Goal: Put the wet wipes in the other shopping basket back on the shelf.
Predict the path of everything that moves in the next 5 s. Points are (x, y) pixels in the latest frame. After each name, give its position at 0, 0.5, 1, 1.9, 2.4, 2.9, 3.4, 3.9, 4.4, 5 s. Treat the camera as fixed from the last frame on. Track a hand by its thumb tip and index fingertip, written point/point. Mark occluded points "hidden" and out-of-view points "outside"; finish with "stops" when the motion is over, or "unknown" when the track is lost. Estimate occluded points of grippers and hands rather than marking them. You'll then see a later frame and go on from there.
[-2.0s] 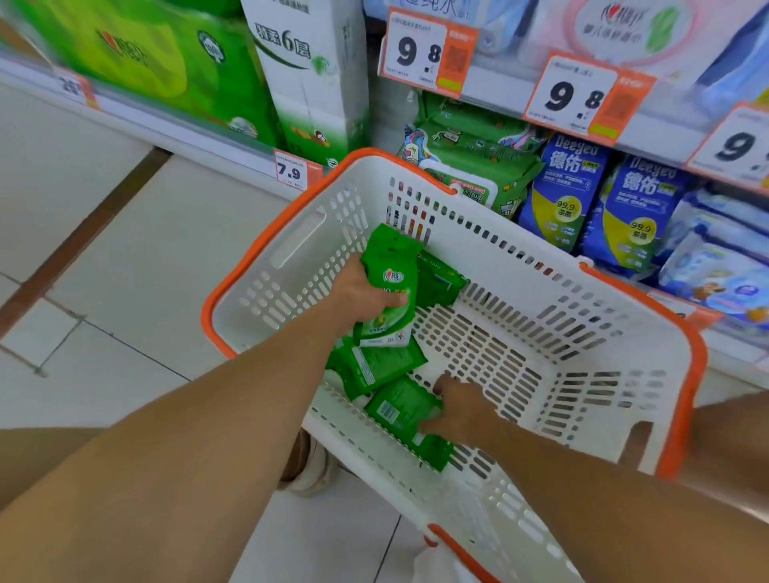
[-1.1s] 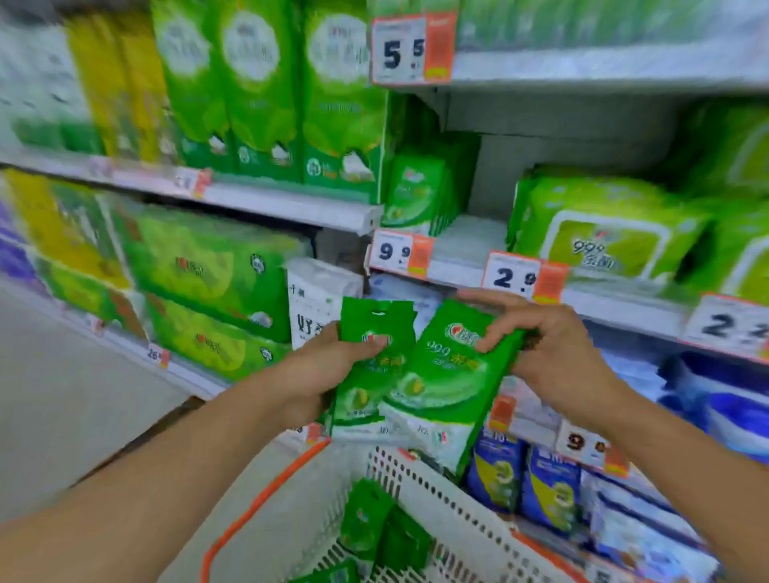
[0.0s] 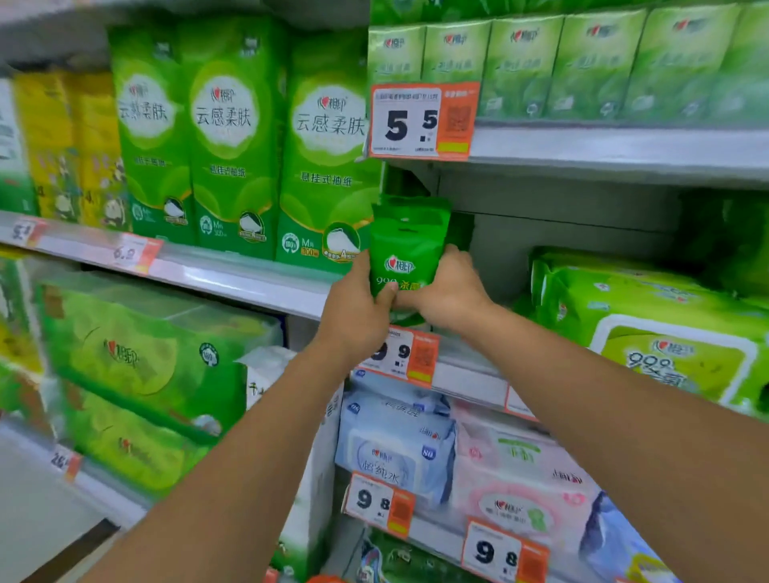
green wet wipes pack: (406, 258) (411, 270) (416, 277) (405, 271) stops
left hand: (393, 283)/(384, 266) (405, 277)/(390, 262) (451, 319)/(376, 254) (403, 310)/(390, 259) (383, 391)/(379, 373) outside outside outside outside outside
right hand: (382, 297)/(423, 258) (406, 226)/(421, 202) (417, 206)/(433, 221) (434, 212)/(405, 249) (469, 328)/(452, 325) outside outside outside outside outside

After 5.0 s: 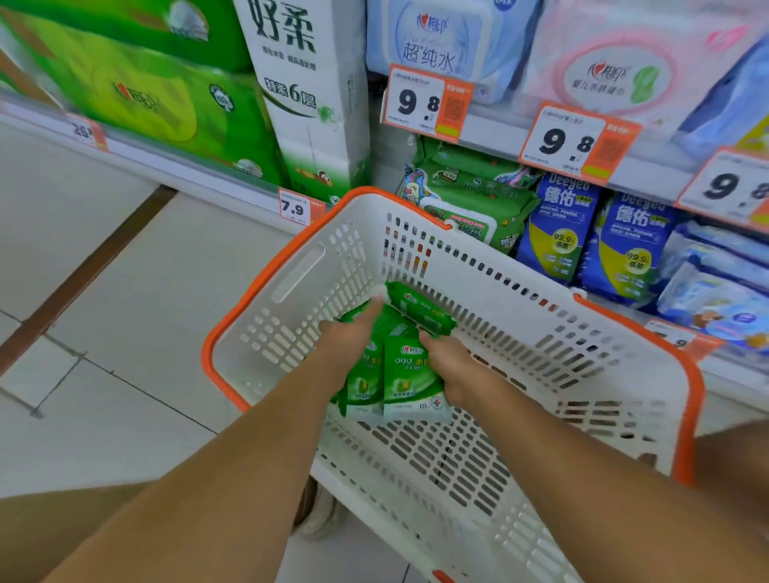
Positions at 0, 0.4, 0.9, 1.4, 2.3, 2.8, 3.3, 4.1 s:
green wet wipes pack: (415, 375) (381, 386) (394, 382) (350, 314) hidden hidden hidden hidden
green wet wipes pack: (421, 308) (421, 308) (411, 313) (455, 285) hidden hidden hidden hidden
green wet wipes pack: (364, 373) (370, 352) (378, 322) (387, 289) outside hidden hidden hidden
left hand: (386, 291)/(344, 330) (390, 384)/(375, 371) (411, 362)/(388, 354) (343, 288)/(353, 281) unknown
right hand: (419, 335)/(408, 344) (410, 323)/(407, 337) (418, 355)/(427, 327) (432, 327)/(434, 320) unknown

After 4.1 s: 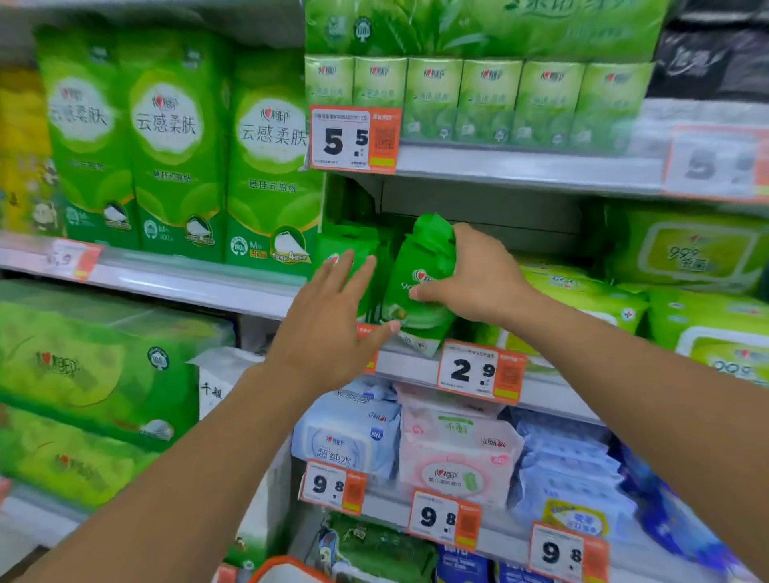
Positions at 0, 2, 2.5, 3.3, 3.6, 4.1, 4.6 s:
green wet wipes pack: (422, 286) (430, 263) (420, 264) hidden hidden hidden hidden
left hand: (396, 319)/(368, 253) (362, 318)/(364, 256) (369, 326)/(368, 287) outside outside outside outside
right hand: (407, 294)/(437, 252) (428, 245)/(446, 232) (411, 256)/(426, 235) outside outside outside outside

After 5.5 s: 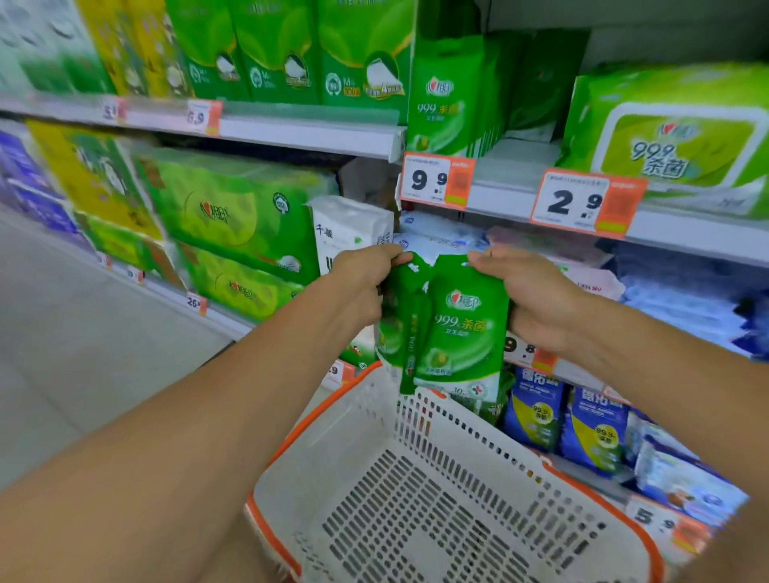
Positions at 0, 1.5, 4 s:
green wet wipes pack: (464, 327) (524, 81) (531, 91)
left hand: (403, 250)/(409, 257) (487, 52)/(463, 22) (449, 145)/(449, 64)
right hand: (461, 261)/(461, 270) (511, 88)/(531, 54) (528, 112)/(565, 33)

